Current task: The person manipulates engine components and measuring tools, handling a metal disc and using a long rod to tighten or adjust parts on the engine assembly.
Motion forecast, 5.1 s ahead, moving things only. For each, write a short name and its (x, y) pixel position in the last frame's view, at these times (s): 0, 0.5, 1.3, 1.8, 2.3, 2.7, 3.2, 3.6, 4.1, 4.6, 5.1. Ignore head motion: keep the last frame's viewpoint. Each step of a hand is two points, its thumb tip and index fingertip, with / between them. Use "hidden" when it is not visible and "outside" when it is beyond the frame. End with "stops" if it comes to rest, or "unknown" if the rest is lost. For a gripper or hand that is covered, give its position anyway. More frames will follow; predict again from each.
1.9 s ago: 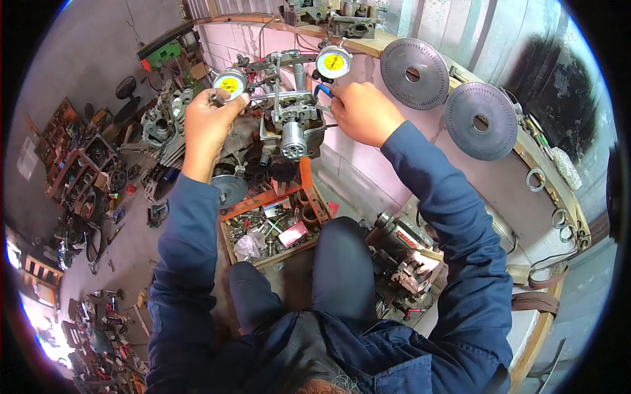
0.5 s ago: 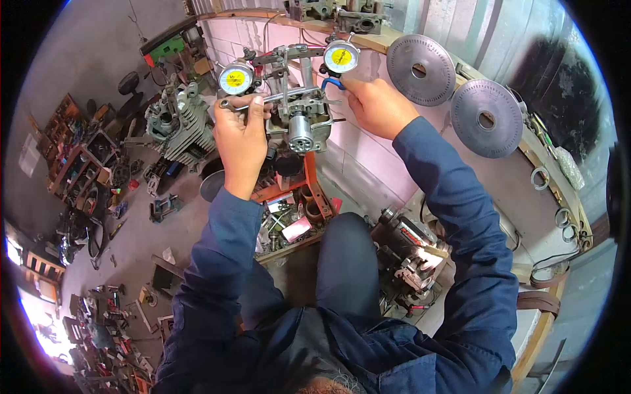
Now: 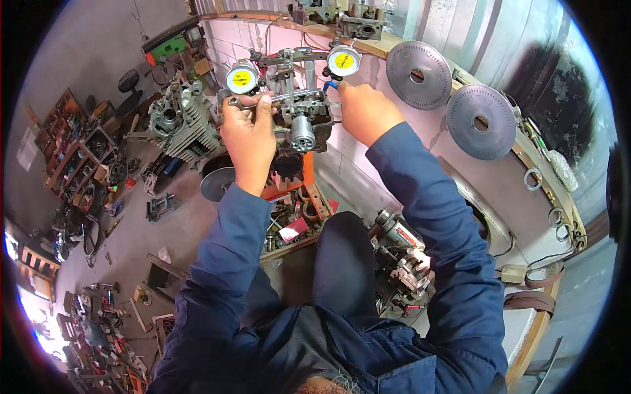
silver socket wrench: (276, 98) (288, 108) (275, 96) (275, 89) (274, 91) (272, 91) (270, 96) (261, 105) (223, 142) (279, 169) (352, 204)
blue hex key: (332, 85) (331, 85) (336, 85) (336, 85) (338, 84) (382, 102) (351, 113) (350, 115) (347, 117) (342, 116) (342, 186)
left hand: (265, 97)/(256, 101) (285, 113)/(275, 118) (262, 93)/(249, 92) (260, 90)/(233, 81) (243, 82)/(245, 83) (237, 81)/(244, 82) (233, 87)/(242, 89) (230, 86)/(240, 84) (299, 158)/(316, 137) (307, 145)/(305, 141) (313, 166)/(303, 178)
right hand: (350, 102)/(348, 94) (345, 99)/(346, 103) (353, 101)/(350, 91) (352, 101)/(348, 88) (354, 98)/(352, 87) (368, 92)/(367, 99) (328, 102)/(330, 115) (327, 103)/(333, 113) (330, 103)/(338, 113) (322, 105)/(329, 115) (327, 171)/(316, 164)

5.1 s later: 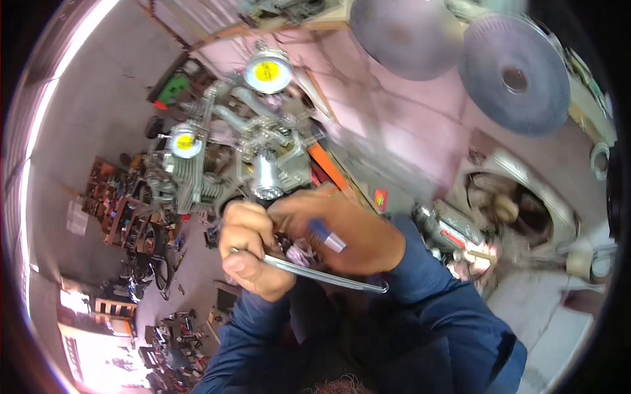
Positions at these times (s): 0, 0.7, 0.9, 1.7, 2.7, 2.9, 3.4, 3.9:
silver socket wrench: (317, 275) (417, 323) (413, 297) hidden hidden hidden hidden hidden
blue hex key: (323, 234) (430, 327) (422, 310) hidden hidden hidden hidden hidden
cylindrical metal camshaft hub: (265, 177) hidden hidden hidden (265, 157) stops
left hand: (233, 263)/(261, 248) (276, 181)/(284, 176) (280, 177)/(296, 175) (302, 194)/(315, 184) (287, 165)/(276, 168) (279, 162)/(274, 164) (257, 169)/(253, 168) (253, 169)/(255, 168)
right hand: (295, 225)/(287, 215) (414, 334)/(416, 340) (413, 311)/(416, 313) (371, 194)/(368, 190) (301, 118)/(297, 128) (302, 119)/(297, 127) (303, 120)/(298, 126) (304, 116)/(304, 124)

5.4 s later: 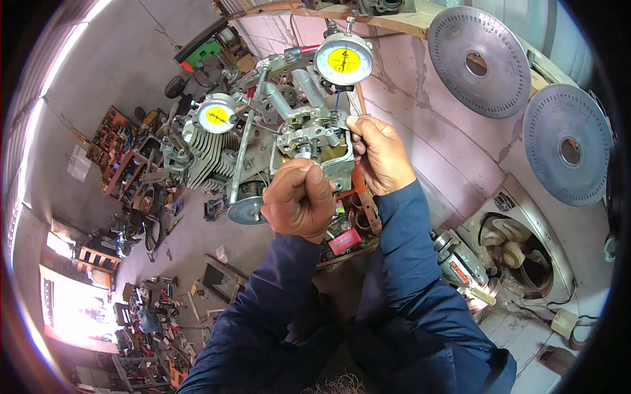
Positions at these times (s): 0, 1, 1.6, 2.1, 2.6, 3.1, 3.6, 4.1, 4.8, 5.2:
cylindrical metal camshaft hub: (304, 160) hidden hidden (306, 173) (312, 172) (308, 173) (309, 175) (310, 174) hidden hidden
left hand: (314, 168)/(305, 169) (358, 177)/(350, 173) (341, 161)/(335, 159) (320, 152)/(314, 147) (331, 156)/(323, 153) (333, 187)/(307, 167) (328, 184)/(302, 171) (327, 189)/(308, 171) (329, 204)/(335, 198) (327, 210)/(343, 202)
right hand: (350, 116)/(348, 129) (382, 126)/(373, 130) (352, 111)/(348, 121) (350, 111)/(346, 121) (349, 110)/(345, 120) (357, 110)/(357, 119) (359, 112)/(361, 119) (360, 110)/(361, 121) (359, 113)/(360, 121) (353, 112)/(353, 122)

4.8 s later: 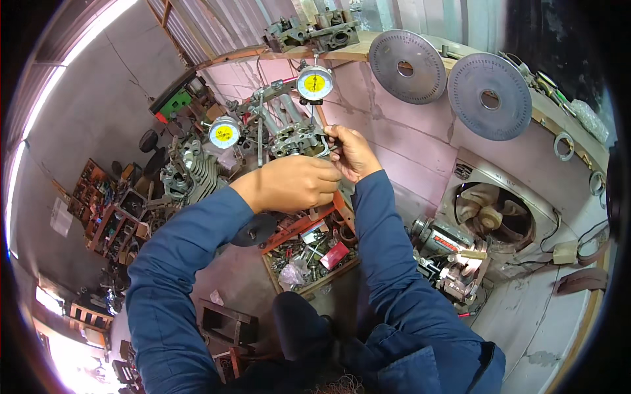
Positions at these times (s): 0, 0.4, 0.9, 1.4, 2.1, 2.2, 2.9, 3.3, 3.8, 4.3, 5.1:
left hand: (318, 197)/(322, 192) (318, 199)/(329, 191) (324, 198)/(327, 192) (316, 185)/(323, 184) (306, 164)/(310, 173) (304, 164)/(307, 173) (311, 164)/(314, 174) (318, 161)/(317, 171) (311, 166)/(318, 174) (308, 164)/(313, 171) (322, 164)/(319, 178)
right hand: (328, 126)/(330, 132) (323, 125)/(325, 133) (320, 130)/(319, 139) stops

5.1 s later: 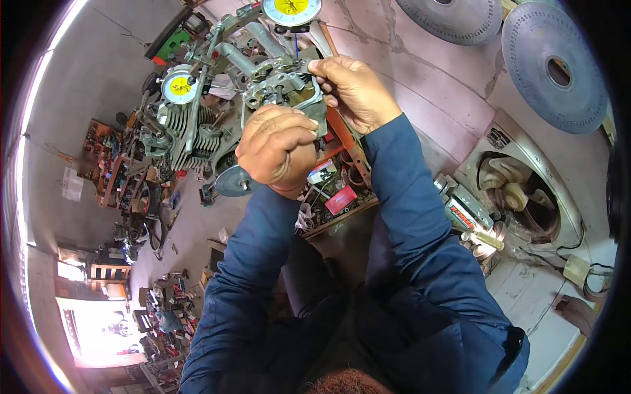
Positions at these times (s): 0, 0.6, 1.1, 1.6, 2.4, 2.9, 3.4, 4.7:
cylindrical metal camshaft hub: hidden hidden hidden hidden (315, 102) (315, 102) (295, 119) (297, 115)
left hand: (311, 116)/(306, 135) (305, 118)/(308, 134) (326, 135)/(325, 131) (352, 120)/(348, 123) (309, 275)/(306, 267) unknown
right hand: (313, 63)/(312, 72) (310, 62)/(309, 72) (354, 49)/(356, 61) (327, 187)/(327, 193) (294, 182)/(295, 184) (301, 129)/(311, 97) (279, 130)/(308, 109) (297, 140)/(283, 112)

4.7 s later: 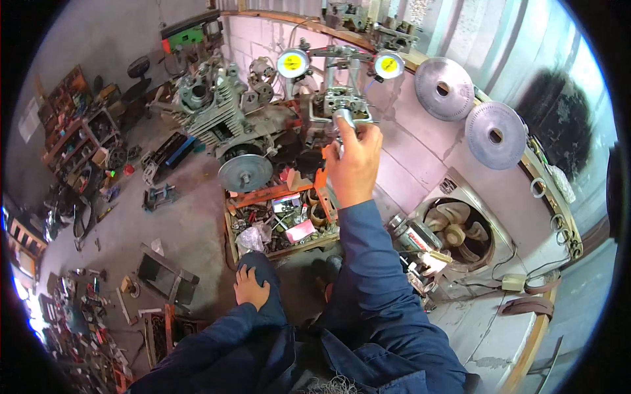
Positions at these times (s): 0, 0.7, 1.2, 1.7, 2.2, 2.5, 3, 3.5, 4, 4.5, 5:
left hand: (266, 284)/(253, 269) (265, 282)/(252, 268) (265, 281)/(252, 268) (257, 260)/(249, 253) (294, 97)/(292, 106) (305, 92)/(304, 105) (307, 92)/(303, 102) (285, 82)/(281, 48) (283, 81)/(278, 52) (286, 81)/(280, 51) (275, 94)/(248, 61)
right hand: (333, 143)/(339, 119) (367, 73)/(398, 55) (365, 71)/(393, 55) (342, 121)/(359, 113) (358, 96)/(358, 101) (359, 93)/(355, 100) (356, 92)/(352, 98) (370, 112)/(370, 113) (373, 116)/(367, 116) (336, 125)/(363, 116) (325, 131)/(351, 121)

